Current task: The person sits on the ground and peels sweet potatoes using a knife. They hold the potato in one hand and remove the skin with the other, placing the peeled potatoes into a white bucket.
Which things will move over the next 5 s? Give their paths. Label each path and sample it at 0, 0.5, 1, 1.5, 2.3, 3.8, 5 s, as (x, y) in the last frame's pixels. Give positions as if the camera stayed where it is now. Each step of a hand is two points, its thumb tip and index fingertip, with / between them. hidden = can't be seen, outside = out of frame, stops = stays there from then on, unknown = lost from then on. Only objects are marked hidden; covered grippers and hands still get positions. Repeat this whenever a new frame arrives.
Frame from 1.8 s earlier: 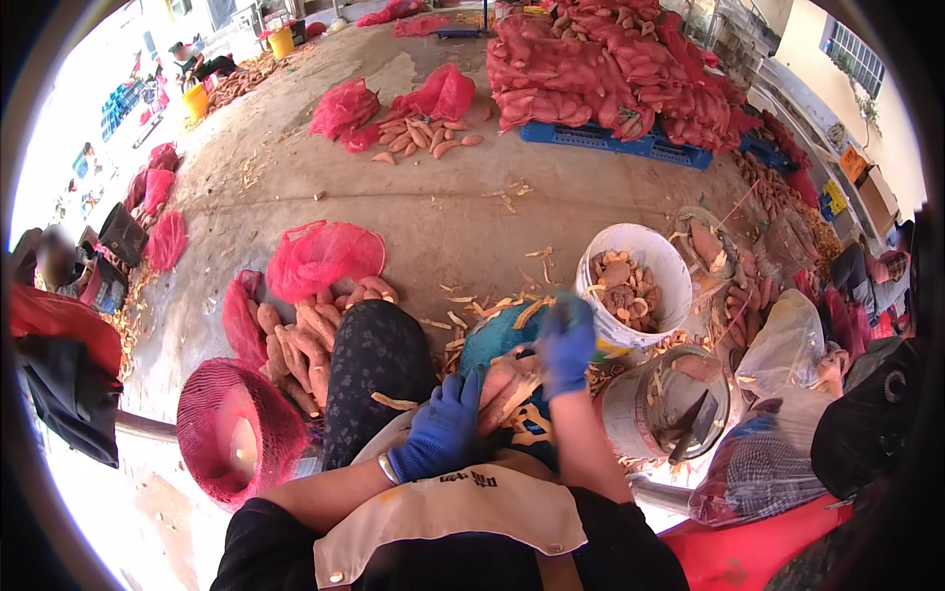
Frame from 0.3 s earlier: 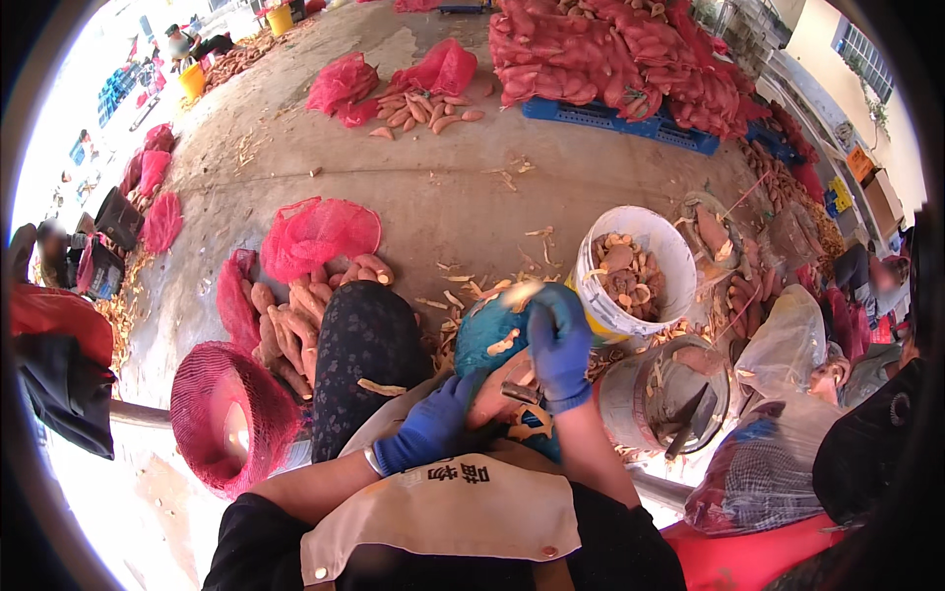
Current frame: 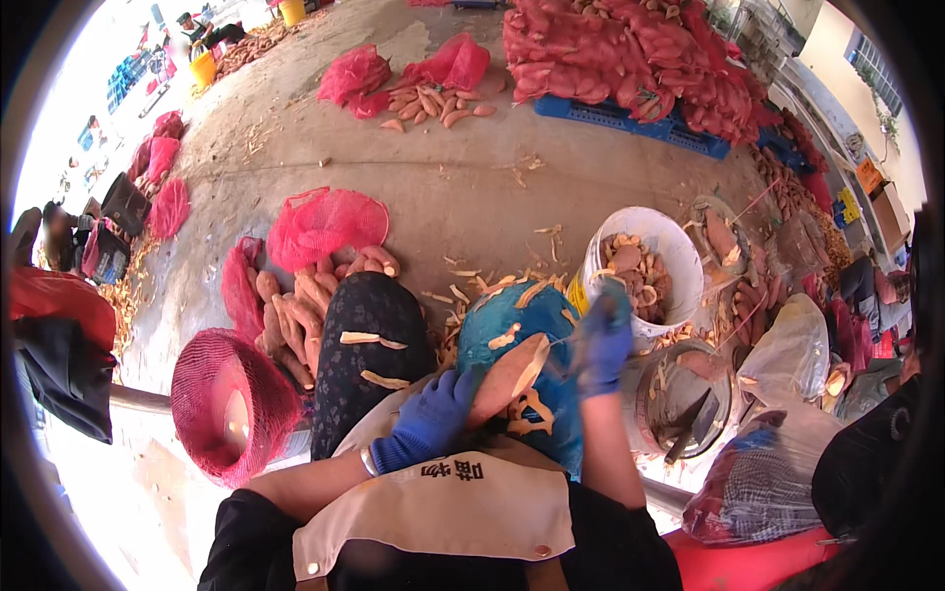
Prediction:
large sweet potato: (506, 378) (503, 403) (510, 388) (508, 388) (504, 389) (517, 388) (523, 390)
metal hand peeler: (563, 355) (519, 405) (547, 335) (584, 322) (573, 336) (576, 344) (553, 394)
left hand: (468, 408)/(476, 366) (480, 426)/(490, 372) (479, 424)/(486, 381) (480, 433)/(474, 372) (482, 430)/(475, 372) (478, 417)/(488, 378) (517, 434)/(507, 367)
right hand: (593, 301)/(594, 292) (546, 309)/(549, 293) (570, 287)/(579, 273) (617, 272)/(628, 260) (604, 277)/(611, 262) (625, 282)/(637, 270) (579, 315)/(596, 295)

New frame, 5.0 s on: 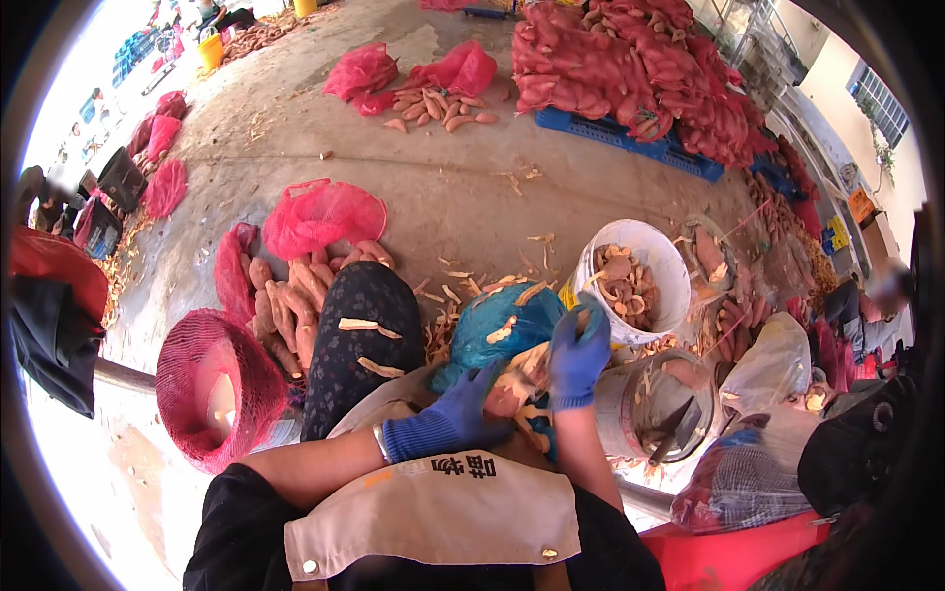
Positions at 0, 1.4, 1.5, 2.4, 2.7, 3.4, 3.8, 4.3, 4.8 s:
metal hand peeler: (543, 390) (559, 383) (549, 390) (566, 350) (569, 348) (568, 348) (559, 380) (582, 345) (559, 343)
right hand: (572, 314)/(589, 297) (585, 310)/(589, 298) (576, 314)/(580, 301) (599, 292)/(604, 284) (612, 301)/(616, 297) (604, 289)/(609, 280) (588, 313)/(587, 307) (621, 287)/(623, 284) (590, 290)/(595, 282)

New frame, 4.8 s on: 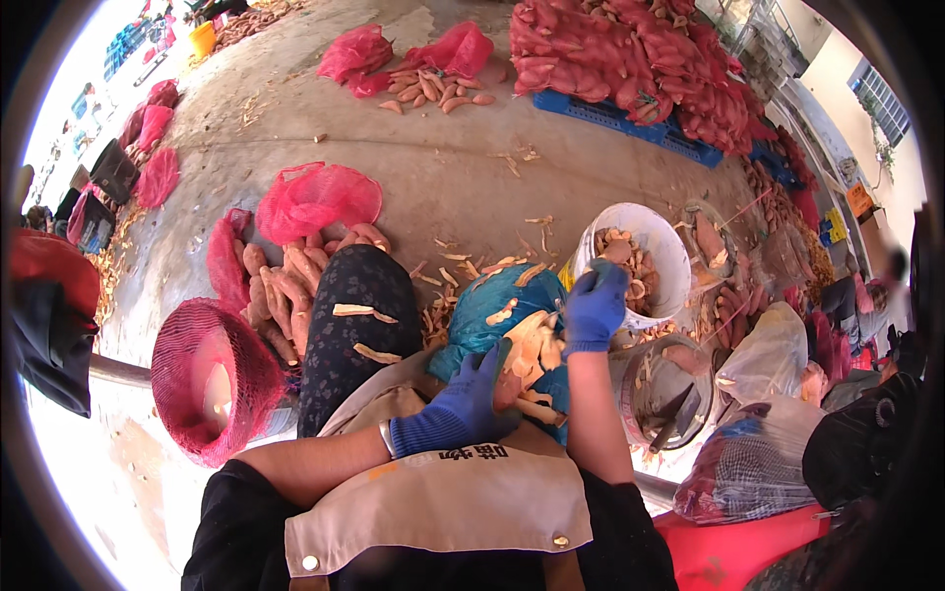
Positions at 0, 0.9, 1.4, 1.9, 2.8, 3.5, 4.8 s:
large sweet potato: (520, 362) (515, 365) (512, 355) (515, 364) (518, 362) hidden (502, 329)
metal hand peeler: (560, 328) (565, 343) (559, 323) (546, 339) (561, 330) (556, 349) (591, 348)
right hand: (592, 274)/(597, 266) (603, 282)/(604, 279) (596, 267)/(604, 260) (581, 275)/(584, 270) (600, 271)/(605, 262) (593, 281)/(597, 275) (615, 309)/(624, 301)

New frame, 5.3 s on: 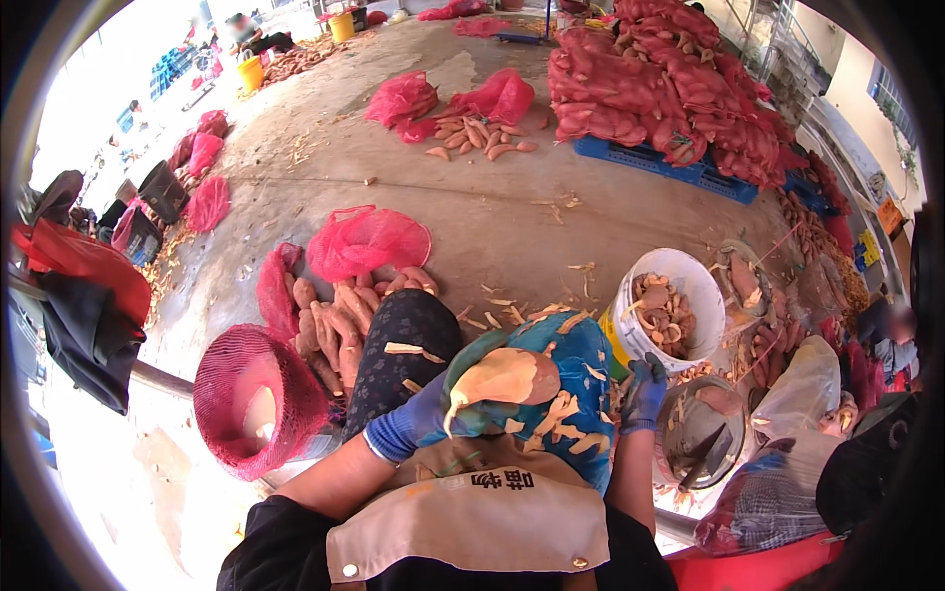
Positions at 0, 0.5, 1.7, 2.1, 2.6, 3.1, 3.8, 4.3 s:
large sweet potato: (505, 380) (524, 390) (535, 411) (531, 404) (533, 398) (532, 413) stops
metal hand peeler: (625, 393) (616, 381) (611, 371) (619, 372) (588, 379) (537, 418) (591, 388) (608, 365)
left hand: (483, 417)/(514, 362) (510, 428)/(510, 364) (515, 451)/(522, 387) (527, 438)/(530, 380) (524, 436)/(522, 376) (527, 445)/(518, 382) (536, 442)/(527, 385) (510, 435)/(511, 386)
right hand: (639, 362)/(647, 352) (635, 340)/(637, 328) (634, 331)/(640, 321) (640, 330)/(645, 323) (611, 323)/(618, 309) (582, 326)/(587, 309) (623, 327)/(629, 314) (638, 331)/(643, 325)

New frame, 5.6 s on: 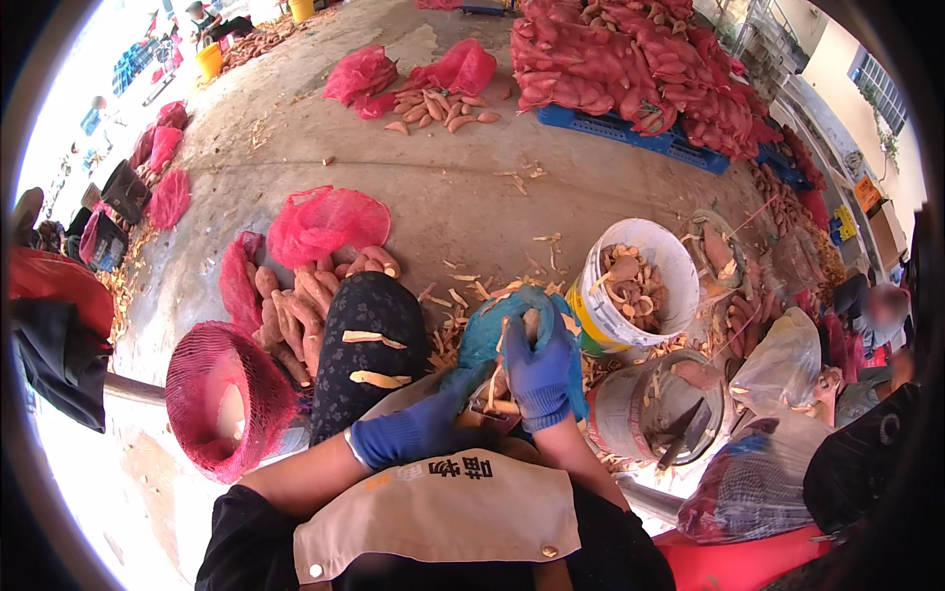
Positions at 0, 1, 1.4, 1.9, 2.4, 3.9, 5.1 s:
large sweet potato: (495, 393) (505, 387) (502, 386) (512, 381) (501, 395) (501, 388) (513, 394)
metal hand peeler: (499, 402) (589, 331) (589, 322) (560, 343) (509, 405) (581, 339) (574, 331)
left hand: (494, 433)/(498, 365) (483, 435)/(486, 366) (484, 431)/(474, 370) (505, 438)/(497, 367) (499, 445)/(478, 380) (494, 440)/(477, 384) (511, 443)/(474, 370)
right hand: (530, 313)/(545, 291) (608, 288)/(615, 279) (615, 282)/(624, 269) (575, 291)/(580, 279) (550, 303)/(554, 288) (608, 293)/(617, 281) (606, 286)/(610, 280)

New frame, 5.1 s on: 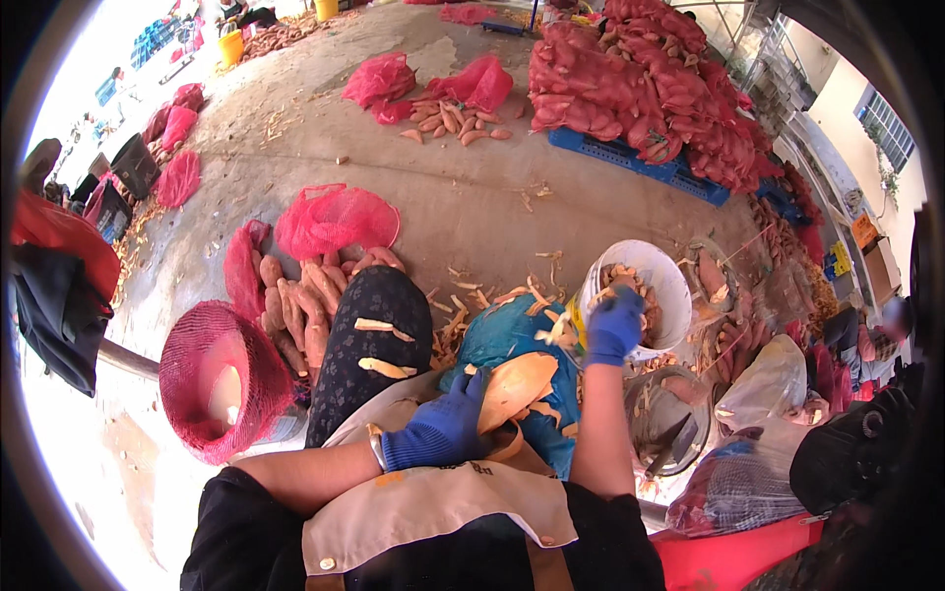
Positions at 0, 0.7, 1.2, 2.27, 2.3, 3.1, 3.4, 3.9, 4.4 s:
large sweet potato: (514, 390) (516, 391) (508, 386) (512, 392) (512, 393) (529, 370) (522, 371) (534, 370) (532, 373)
metal hand peeler: (571, 338) (588, 351) (558, 360) (523, 377) (524, 377) (574, 350) (524, 390) (570, 374) (555, 365)
left hand: (509, 437)/(478, 365) (501, 437)/(484, 369) (496, 434)/(484, 368) (507, 435)/(487, 369) (507, 433)/(489, 366) (502, 413)/(501, 344) (513, 419)/(508, 355) (513, 413)/(509, 356) (516, 414)/(513, 369)
right hand: (604, 298)/(609, 293) (610, 312)/(611, 311) (594, 322)/(593, 317) (559, 306)/(563, 294) (564, 305)/(568, 293) (618, 295)/(618, 285) (568, 322)/(569, 314) (624, 315)/(624, 306) (614, 312)/(617, 304)

